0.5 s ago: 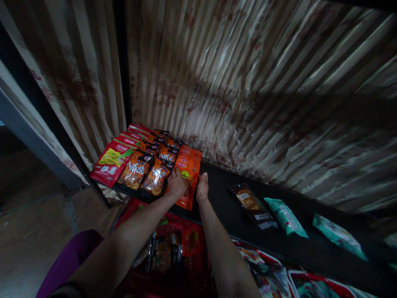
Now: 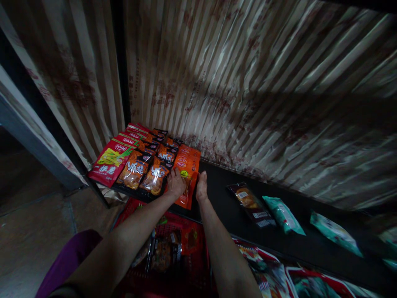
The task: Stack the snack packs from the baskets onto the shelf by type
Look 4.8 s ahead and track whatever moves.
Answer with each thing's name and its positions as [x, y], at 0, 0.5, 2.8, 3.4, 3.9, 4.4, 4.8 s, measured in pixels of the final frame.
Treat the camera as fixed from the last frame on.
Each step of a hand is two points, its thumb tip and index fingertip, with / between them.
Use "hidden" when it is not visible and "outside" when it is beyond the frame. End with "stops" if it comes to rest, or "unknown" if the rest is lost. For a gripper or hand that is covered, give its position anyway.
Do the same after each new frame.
orange snack stick pack: [190, 241] [190, 241] [189, 248] [173, 249] [166, 252] [172, 260] [170, 271]
left hand: [181, 178]/[176, 169] [181, 179]/[176, 169] [198, 226]/[197, 225] [167, 239]/[168, 239] [157, 240]/[158, 240] [154, 262]/[157, 257] [151, 273]/[155, 266]

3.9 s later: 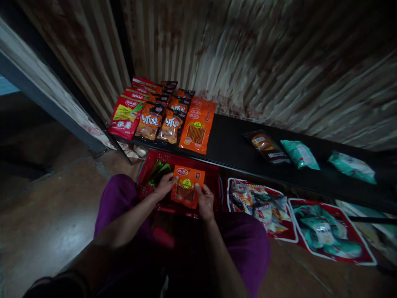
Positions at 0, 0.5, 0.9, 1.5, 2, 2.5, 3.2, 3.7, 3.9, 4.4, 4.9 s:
orange snack stick pack: [187, 187] [194, 192] [193, 199] [197, 195] [188, 184] [190, 181] [192, 185] [188, 194] [189, 195] [193, 186] [186, 183]
left hand: [179, 178]/[180, 178] [181, 182]/[183, 181] [180, 186]/[183, 184] [184, 202]/[185, 197] [177, 192]/[178, 182] [177, 204]/[179, 185] [177, 202]/[181, 181] [178, 191]/[179, 181] [179, 190]/[180, 181] [190, 193]/[186, 178] [178, 186]/[182, 183]
right hand: [197, 185]/[194, 185] [212, 185]/[208, 185] [217, 190]/[211, 187] [219, 184]/[219, 182] [202, 213]/[203, 196] [199, 218]/[202, 196] [201, 220]/[204, 198] [207, 210]/[206, 196] [207, 208]/[208, 195] [202, 203]/[202, 191] [176, 209]/[175, 193]

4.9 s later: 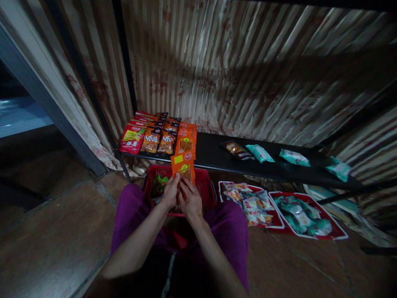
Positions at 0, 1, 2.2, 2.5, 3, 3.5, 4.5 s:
orange snack stick pack: [184, 174] [188, 188] [184, 176] [184, 178] [184, 175] [190, 180] [187, 185]
left hand: [180, 173]/[182, 174] [179, 179]/[184, 180] [175, 174]/[177, 173] [177, 176]/[178, 175] [185, 179]/[186, 177] [184, 180]/[186, 178] [180, 188]/[177, 186]
right hand: [180, 190]/[178, 180] [202, 180]/[202, 178] [197, 187]/[199, 177] [198, 191]/[194, 176] [182, 189]/[186, 177] unknown

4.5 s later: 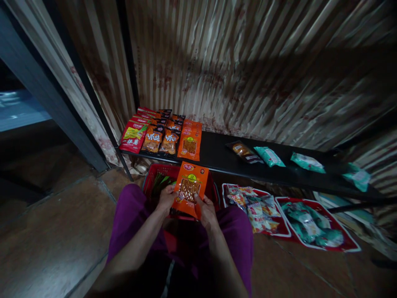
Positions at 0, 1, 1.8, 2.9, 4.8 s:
orange snack stick pack: [190, 190] [191, 175] [192, 153] [191, 143] [192, 147]
left hand: [182, 193]/[178, 190] [183, 178]/[181, 178] [183, 158]/[183, 156] [186, 152]/[184, 145] [191, 148]/[188, 141]
right hand: [195, 195]/[193, 192] [199, 183]/[198, 181] [199, 159]/[198, 158] [197, 149]/[196, 150] [202, 140]/[201, 141]

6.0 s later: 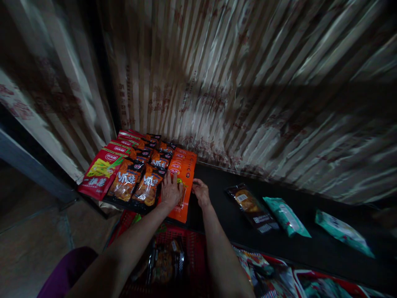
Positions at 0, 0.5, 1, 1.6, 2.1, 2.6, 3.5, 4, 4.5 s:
left hand: [180, 184]/[175, 173] [181, 183]/[176, 173] [180, 183]/[177, 173] [174, 186]/[176, 179] [171, 208]/[171, 194] [173, 201]/[172, 189] [176, 189]/[173, 178] stops
right hand: [191, 184]/[192, 182] [190, 184]/[193, 184] [190, 182]/[191, 183] [183, 198]/[183, 185] [176, 198]/[178, 186] [179, 194]/[179, 183] [182, 189]/[185, 181] [183, 187]/[189, 180] [183, 188]/[189, 180]

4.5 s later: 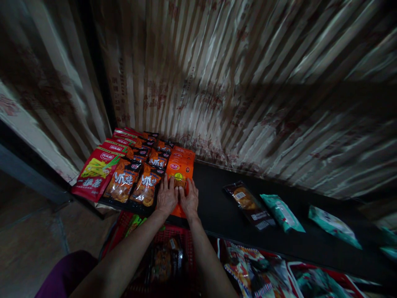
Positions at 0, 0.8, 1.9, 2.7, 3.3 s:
left hand: [175, 188]/[172, 177] [175, 188]/[173, 177] [172, 206]/[172, 194] [175, 202]/[175, 188] [175, 202]/[174, 189]
right hand: [182, 188]/[188, 179] [182, 188]/[187, 180] [180, 201]/[186, 190] [181, 205]/[185, 193] [179, 194]/[183, 184]

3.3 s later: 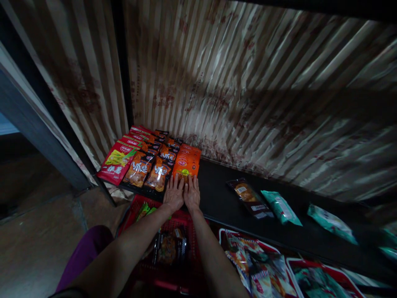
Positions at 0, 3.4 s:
left hand: [183, 190]/[182, 179] [181, 172]/[176, 165]
right hand: [187, 184]/[190, 176] [196, 173]/[201, 170]

